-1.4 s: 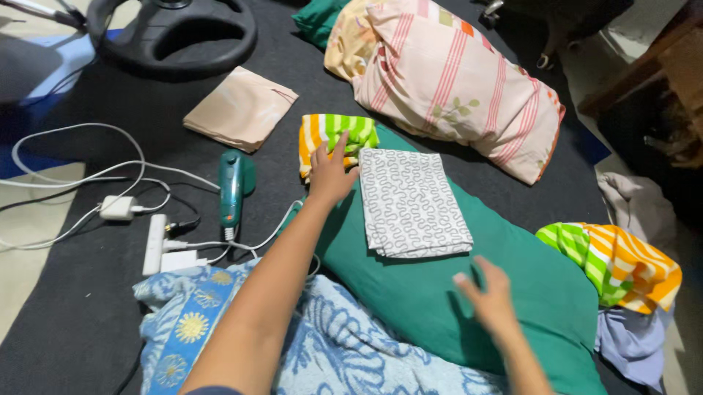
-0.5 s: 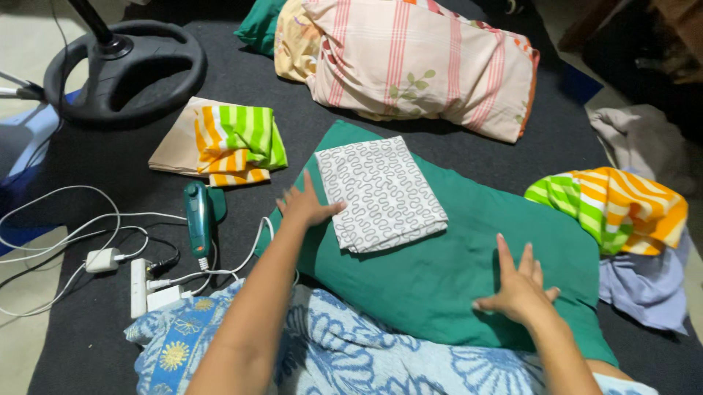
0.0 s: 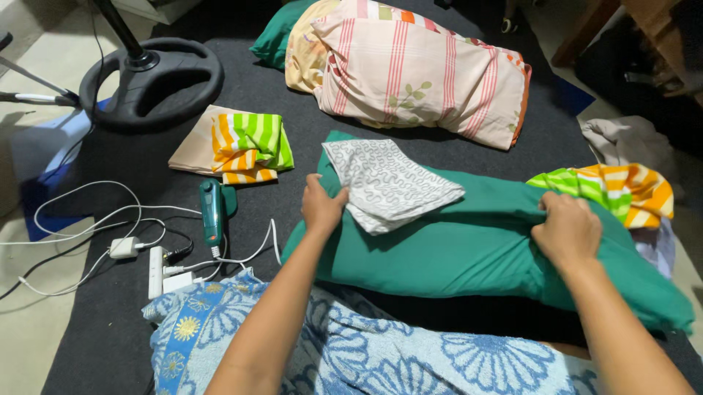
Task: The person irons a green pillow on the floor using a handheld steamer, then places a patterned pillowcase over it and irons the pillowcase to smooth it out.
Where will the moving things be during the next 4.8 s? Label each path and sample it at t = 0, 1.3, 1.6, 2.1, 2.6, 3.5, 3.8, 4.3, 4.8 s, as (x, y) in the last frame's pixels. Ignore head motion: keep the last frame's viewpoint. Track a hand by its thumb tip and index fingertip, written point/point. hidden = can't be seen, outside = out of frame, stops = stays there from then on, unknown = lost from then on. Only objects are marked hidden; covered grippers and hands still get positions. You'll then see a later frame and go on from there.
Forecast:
green pillow: (467, 236) (435, 243) stops
white squiggle-patterned pillowcase: (387, 183) (447, 178) (421, 195) (398, 234) (401, 240) (262, 98) (288, 159) (287, 173) (280, 173)
left hand: (347, 191)/(317, 176) (281, 70)/(279, 71) (322, 93)/(316, 70) (389, 309)/(395, 279) (363, 216)/(374, 201) (119, 99)/(99, 81) (205, 225)/(198, 206) (243, 213)/(226, 194) (249, 207)/(239, 196)
right hand: (545, 225)/(541, 209) (647, 99)/(636, 107) (559, 112)/(565, 93) (430, 311)/(425, 287) (480, 209)/(480, 199) outside (401, 151)/(388, 123) (391, 167)/(400, 144) (352, 144)/(352, 147)

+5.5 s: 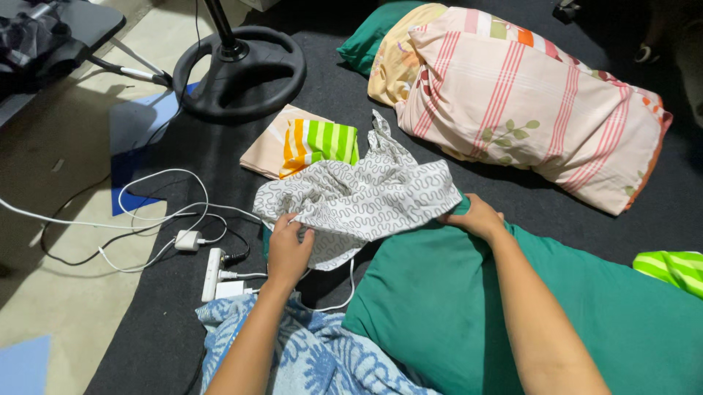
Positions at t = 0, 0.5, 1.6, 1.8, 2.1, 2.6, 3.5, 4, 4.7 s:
green pillow: (549, 313) (545, 341) (544, 316) (531, 316) (545, 318) (551, 324) (600, 355) (529, 313) (531, 308)
white squiggle-patterned pillowcase: (357, 197) (358, 201) (404, 195) (391, 192) (370, 196) (364, 199) (447, 241) (377, 231) (362, 223)
left hand: (310, 231)/(305, 224) (322, 214)/(329, 194) (341, 305)/(360, 292) (329, 282)/(336, 262) (333, 281)/(338, 255) (350, 295)/(361, 253) (535, 371)/(575, 340) (435, 212)/(426, 205) (443, 192)/(430, 177)
right hand: (441, 221)/(461, 198) (488, 242)/(494, 205) (541, 160)/(533, 148) (526, 167)/(527, 160) (384, 312)/(393, 257) (430, 275)/(424, 236) (436, 298)/(434, 281) (495, 218)/(504, 202) (461, 227)/(465, 208)

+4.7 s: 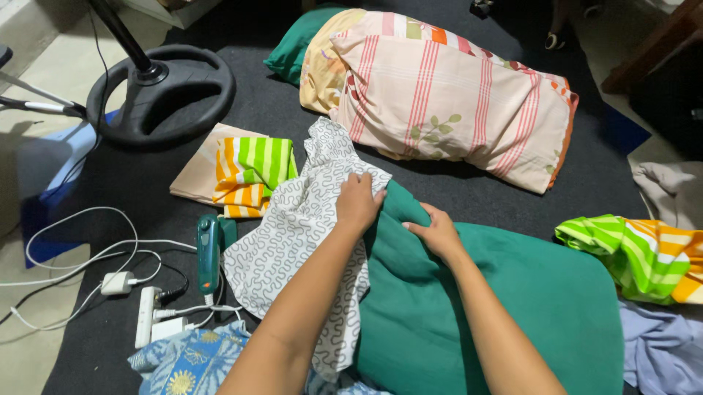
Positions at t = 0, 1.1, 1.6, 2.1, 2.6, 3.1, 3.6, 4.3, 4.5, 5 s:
green pillow: (478, 296) (459, 259) (466, 255) (512, 271) (481, 294) (476, 290) (492, 318) (637, 223) (532, 273) (527, 260)
white squiggle-patterned pillowcase: (308, 236) (335, 171) (333, 167) (351, 189) (347, 223) (347, 221) (353, 233) (381, 117) (377, 193) (375, 186)
left hand: (384, 193)/(370, 180) (322, 264)/(311, 241) (327, 258)/(326, 244) (458, 264)/(457, 261) (422, 260)/(416, 239) (417, 302)/(414, 254) (355, 237)/(321, 196) (322, 145)/(319, 130) (293, 236)/(292, 234) (438, 264)/(421, 241)
right hand: (404, 226)/(407, 207) (399, 330)/(407, 273) (408, 281)/(399, 248) (423, 226)/(424, 202) (485, 247)/(491, 237) (445, 205)/(474, 183) (460, 256)/(472, 228) (544, 255)/(535, 241) (438, 356)/(438, 323) (468, 335)/(479, 278)

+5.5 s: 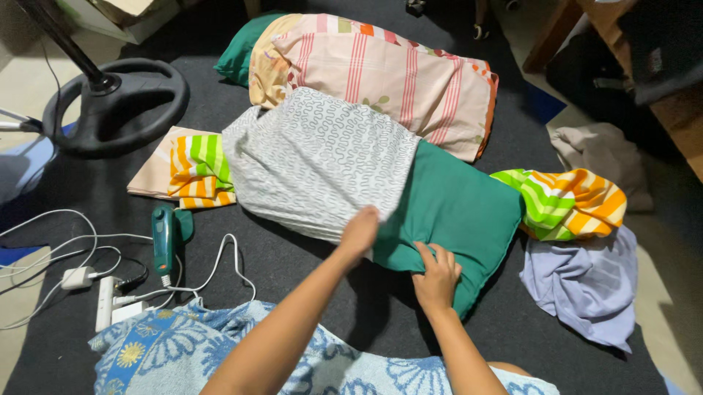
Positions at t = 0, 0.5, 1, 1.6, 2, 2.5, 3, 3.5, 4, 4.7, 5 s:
green pillow: (450, 214) (456, 244) (434, 265) (434, 252) (446, 238) (418, 252) (465, 329) (473, 275) hidden hidden hidden
white squiggle-patterned pillowcase: (321, 165) (332, 192) (324, 189) (312, 183) (322, 181) (384, 136) (373, 207) (373, 195) (401, 210) (393, 211) (390, 193)
left hand: (375, 221)/(376, 212) (386, 239)/(387, 214) (436, 175)/(426, 165) (422, 160)/(422, 160) (465, 136)/(460, 139) (655, 42)/(646, 61) (406, 321)/(375, 312) (458, 287)/(439, 299) (474, 247)/(470, 241) (287, 180)/(275, 175) (223, 214)/(209, 191)
right hand: (417, 271)/(418, 244) (413, 296)/(404, 258) (477, 227)/(509, 229) (479, 249)/(487, 245) (463, 217)/(497, 176) (470, 133)/(483, 109) (490, 269)/(482, 271) (481, 239)/(465, 238) (610, 237)/(550, 227) (489, 207)/(515, 183) (559, 227)/(586, 193)

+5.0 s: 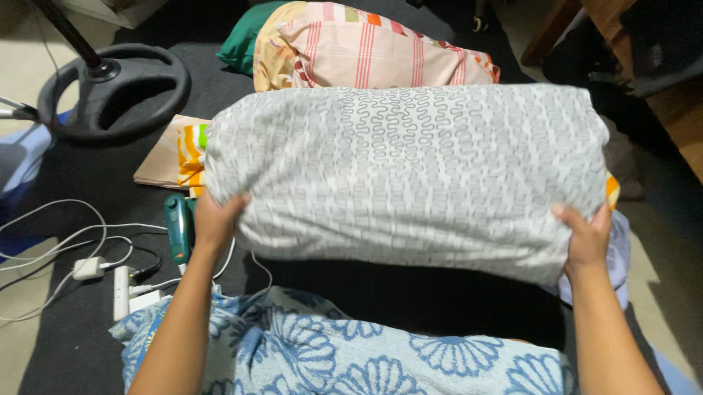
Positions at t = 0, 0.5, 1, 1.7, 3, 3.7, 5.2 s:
white squiggle-patterned pillowcase: (404, 181) (366, 206) (376, 215) (376, 200) (397, 195) (410, 228) (378, 239)
left hand: (242, 201)/(226, 179) (294, 220)/(288, 195) (328, 219)/(326, 217) (271, 151)/(266, 139) (409, 218)/(423, 171) (305, 251)/(317, 225) (271, 196)/(237, 192)
right hand: (559, 213)/(584, 182) (476, 229)/(485, 217) (531, 265)/(534, 260) (482, 169)/(492, 164) (600, 154)/(589, 155) (578, 229)/(557, 238) (492, 223)/(507, 229)

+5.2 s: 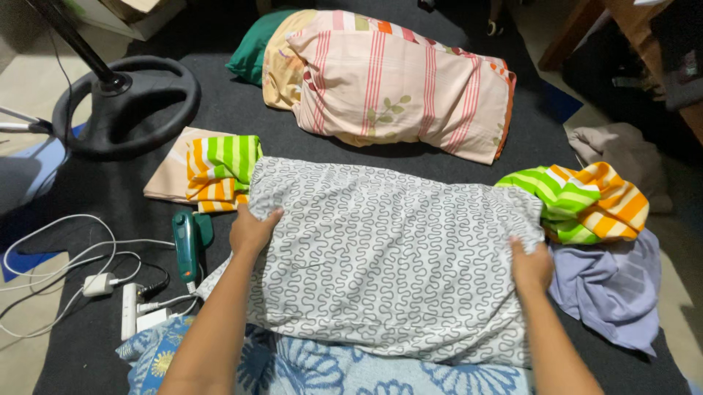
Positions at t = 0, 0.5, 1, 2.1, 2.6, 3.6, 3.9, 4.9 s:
white squiggle-patterned pillowcase: (390, 258) (417, 247) (418, 238) (397, 215) (415, 213) (379, 232) (372, 238) (374, 240)
bunch of crumpled striped and lavender cloths: (593, 233) (593, 233) (593, 233) (593, 233) (593, 233) (593, 233) (593, 233) (683, 199)
left hand: (279, 211)/(244, 206) (297, 203)/(272, 170) (331, 251)/(331, 228) (285, 252)/(267, 229) (292, 250)/(290, 246) (305, 236)/(289, 196) (363, 236)/(363, 210) (355, 230)/(353, 204)
right hand: (513, 240)/(529, 247) (576, 210)/(593, 216) (579, 296)/(593, 297) (523, 280)/(565, 268) (604, 316)/(615, 317) (513, 238)/(542, 225) (524, 233)/(530, 231) (653, 240)/(675, 231)

